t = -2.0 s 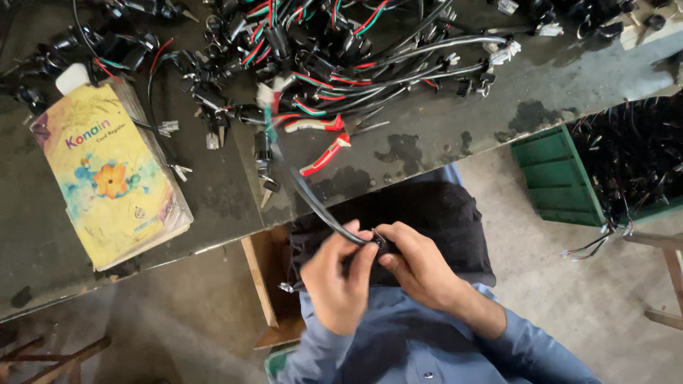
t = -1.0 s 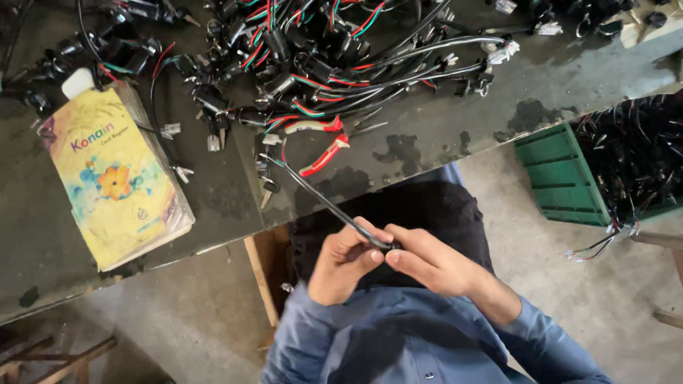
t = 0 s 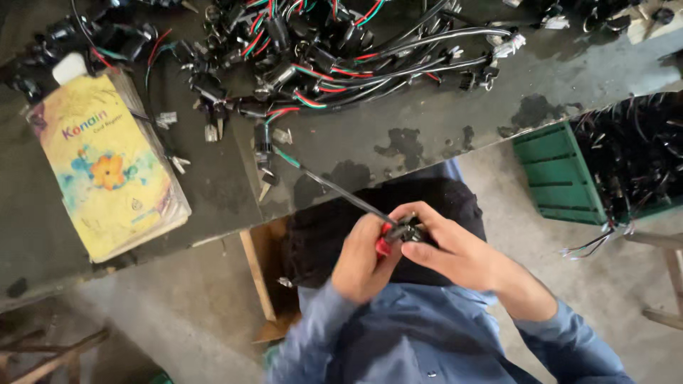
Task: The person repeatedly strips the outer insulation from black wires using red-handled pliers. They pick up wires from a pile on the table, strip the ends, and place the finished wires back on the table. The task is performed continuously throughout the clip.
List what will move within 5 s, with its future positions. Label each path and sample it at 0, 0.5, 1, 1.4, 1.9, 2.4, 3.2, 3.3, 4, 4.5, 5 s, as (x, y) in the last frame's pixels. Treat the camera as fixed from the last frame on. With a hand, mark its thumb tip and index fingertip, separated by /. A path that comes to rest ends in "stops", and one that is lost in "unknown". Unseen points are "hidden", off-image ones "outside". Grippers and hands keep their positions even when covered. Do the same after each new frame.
red-handled pliers: (388, 237) (383, 237) (384, 234) (385, 244) (364, 231) (355, 90) (339, 95) stops
black ignition switch with cable: (352, 198) (361, 180) (359, 187) (336, 233) (463, 173) hidden hidden hidden hidden hidden hidden
black ignition switch with cable: hidden hidden hidden hidden hidden (455, 53) (400, 205) (410, 212) (421, 238) (327, 212) (355, 199)
left hand: (397, 244)/(390, 230) (384, 246)/(372, 238) (395, 249)/(384, 235) (391, 237)/(384, 224) (374, 239)/(361, 224) (366, 119)/(353, 97) (383, 207)/(408, 211) (398, 213)/(415, 222) (408, 246)/(411, 255) (325, 223)/(352, 226) (386, 237)/(377, 219)
right hand: (409, 244)/(397, 214) (401, 230)/(400, 212) (404, 229)/(407, 204) (416, 282)/(416, 259) (458, 192)/(457, 167) (454, 76)/(474, 57) (411, 286)/(406, 267) (411, 285)/(403, 267) (483, 195)/(447, 189) (385, 249)/(392, 224) (390, 249)/(392, 220)

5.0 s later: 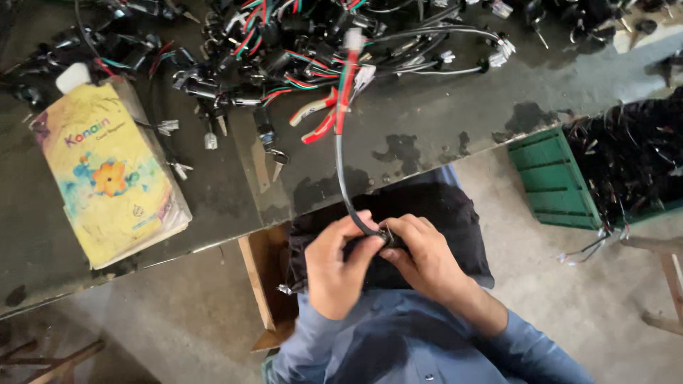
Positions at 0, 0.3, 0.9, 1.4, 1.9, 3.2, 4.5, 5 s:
red-handled pliers: (324, 111) (324, 111) (324, 111) (324, 111) (361, 219) (379, 255) (346, 116) (346, 116)
black ignition switch with cable: (349, 208) (347, 210) (329, 223) (400, 205) (416, 185) (359, 204) hidden hidden
left hand: (379, 244)/(370, 226) (375, 248)/(366, 225) (378, 252)/(382, 234) (394, 245)/(380, 208) (371, 237)/(368, 217) (391, 265)/(379, 245) outside (251, 32)/(243, 26)
right hand: (385, 256)/(386, 227) (382, 265)/(374, 242) (386, 252)/(392, 237) (415, 247)/(407, 225) (428, 235)/(429, 219) (397, 239)/(399, 215) (279, 362)/(280, 309) (320, 367)/(328, 352)

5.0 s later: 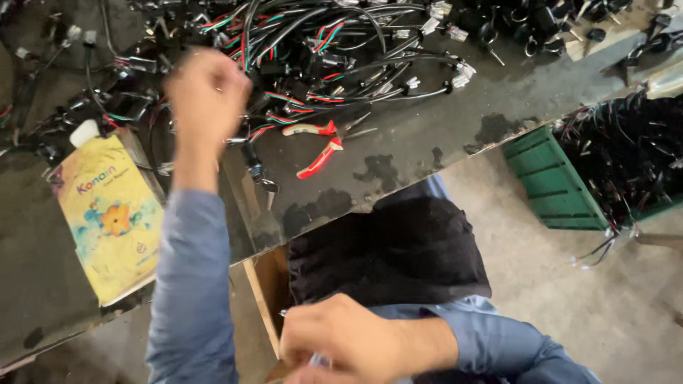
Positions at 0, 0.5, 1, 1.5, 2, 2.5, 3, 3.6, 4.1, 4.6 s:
red-handled pliers: (326, 140) (326, 140) (326, 140) (326, 140) (326, 140) (326, 140) (326, 140) (326, 140) (326, 140) (341, 269)
black ignition switch with cable: (246, 48) (340, 206) (406, 244) (313, 239) (315, 235) (326, 264) (317, 245) (316, 261) (349, 242) (366, 223)
left hand: (233, 74)/(225, 70) (301, 261)/(281, 221) (367, 267)/(373, 267) (305, 257)/(332, 263) (343, 245)/(329, 235) (357, 254)/(340, 237) (364, 266)/(342, 240) (362, 259)/(365, 249) (377, 253)/(365, 219) (365, 291)/(355, 279)
right hand: (299, 374)/(307, 361) (351, 264)/(320, 248) (383, 249)/(372, 262) (360, 288)/(349, 258) (370, 275)/(369, 260) (375, 267)/(370, 236) (368, 279)/(360, 256) (370, 268)/(376, 251) (403, 270)/(393, 257) (396, 262)/(389, 244)

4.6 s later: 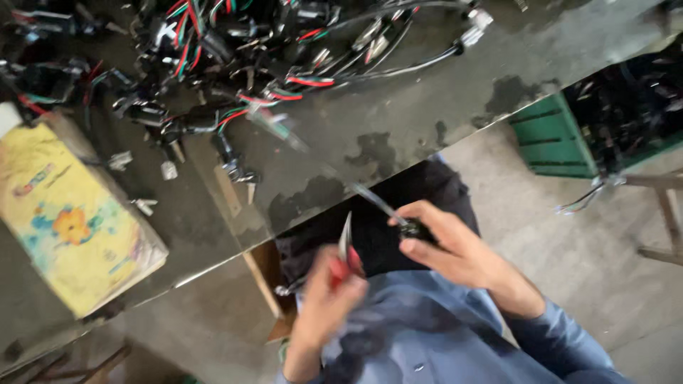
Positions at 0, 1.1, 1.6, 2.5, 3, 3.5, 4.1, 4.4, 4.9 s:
red-handled pliers: (343, 262) (368, 243) (370, 245) (373, 245) (302, 126) stops
black ignition switch with cable: (368, 196) (341, 193) (337, 193) (334, 212) hidden hidden hidden hidden hidden
black ignition switch with cable: hidden hidden hidden hidden hidden (403, 224) (366, 219) (281, 230) (316, 214)
left hand: (367, 274)/(355, 259) (374, 253)/(363, 237) (381, 253)/(370, 238) (380, 251)/(367, 245) (387, 80)/(381, 37) (387, 236)/(388, 223) (351, 247)/(365, 226) (269, 243)/(301, 230) (359, 242)/(339, 215)
right hand: (403, 243)/(395, 221) (392, 230)/(385, 207) (394, 228)/(392, 201) (379, 244)/(381, 218) (388, 223)/(397, 204) (409, 215)/(395, 201) (387, 269)/(369, 220) (360, 251)/(357, 238) (372, 251)/(362, 224)

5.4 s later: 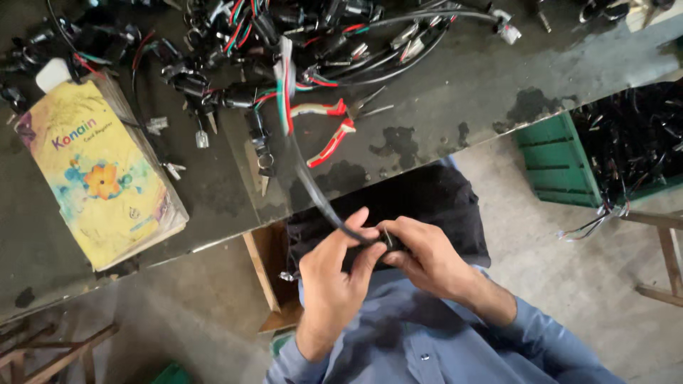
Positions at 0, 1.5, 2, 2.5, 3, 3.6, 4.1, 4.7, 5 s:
red-handled pliers: (336, 121) (350, 222) (386, 234) (381, 235) (385, 233) (381, 245) (317, 132) stops
black ignition switch with cable: (331, 215) (386, 174) (350, 195) (359, 180) (358, 181) (345, 207) hidden hidden hidden
black ignition switch with cable: hidden hidden hidden hidden hidden hidden hidden (412, 225) (427, 220)
left hand: (382, 242)/(369, 227) (358, 233)/(346, 216) (394, 243)/(387, 229) (388, 243)/(376, 235) (396, 240)/(385, 229) (390, 252)/(378, 247) (379, 111)/(365, 74) (400, 242)/(403, 234) (394, 247)/(392, 241)
right hand: (383, 258)/(378, 228) (410, 226)/(409, 206) (397, 239)/(386, 212) (401, 228)/(398, 203) (398, 228)/(405, 207) (387, 247)/(396, 227) (371, 245)/(383, 219) (442, 213)/(411, 209) (421, 214)/(411, 222)

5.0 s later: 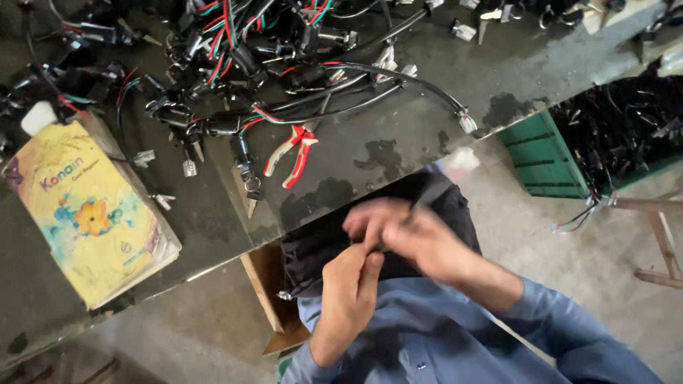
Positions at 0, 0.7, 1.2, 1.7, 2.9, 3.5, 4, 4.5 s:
red-handled pliers: (296, 146) (296, 146) (296, 146) (296, 146) (318, 208) (360, 241) (362, 242) (365, 248)
black ignition switch with cable: (406, 222) (290, 232) (325, 236) (313, 247) (360, 186) (323, 195) (324, 190) (321, 246)
left hand: (377, 251)/(375, 246) (283, 248)/(309, 247) (353, 239)/(338, 225) (351, 250)/(330, 220) (327, 215)/(315, 204) (370, 254)/(363, 239) (372, 252)/(360, 251) (369, 246)/(361, 226)
right hand: (397, 217)/(389, 225) (363, 258)/(363, 234) (363, 256)/(363, 228) (363, 255)/(365, 229) (383, 225)/(379, 206) (378, 238)/(367, 211) (385, 225)/(378, 202) (393, 272)/(387, 250)

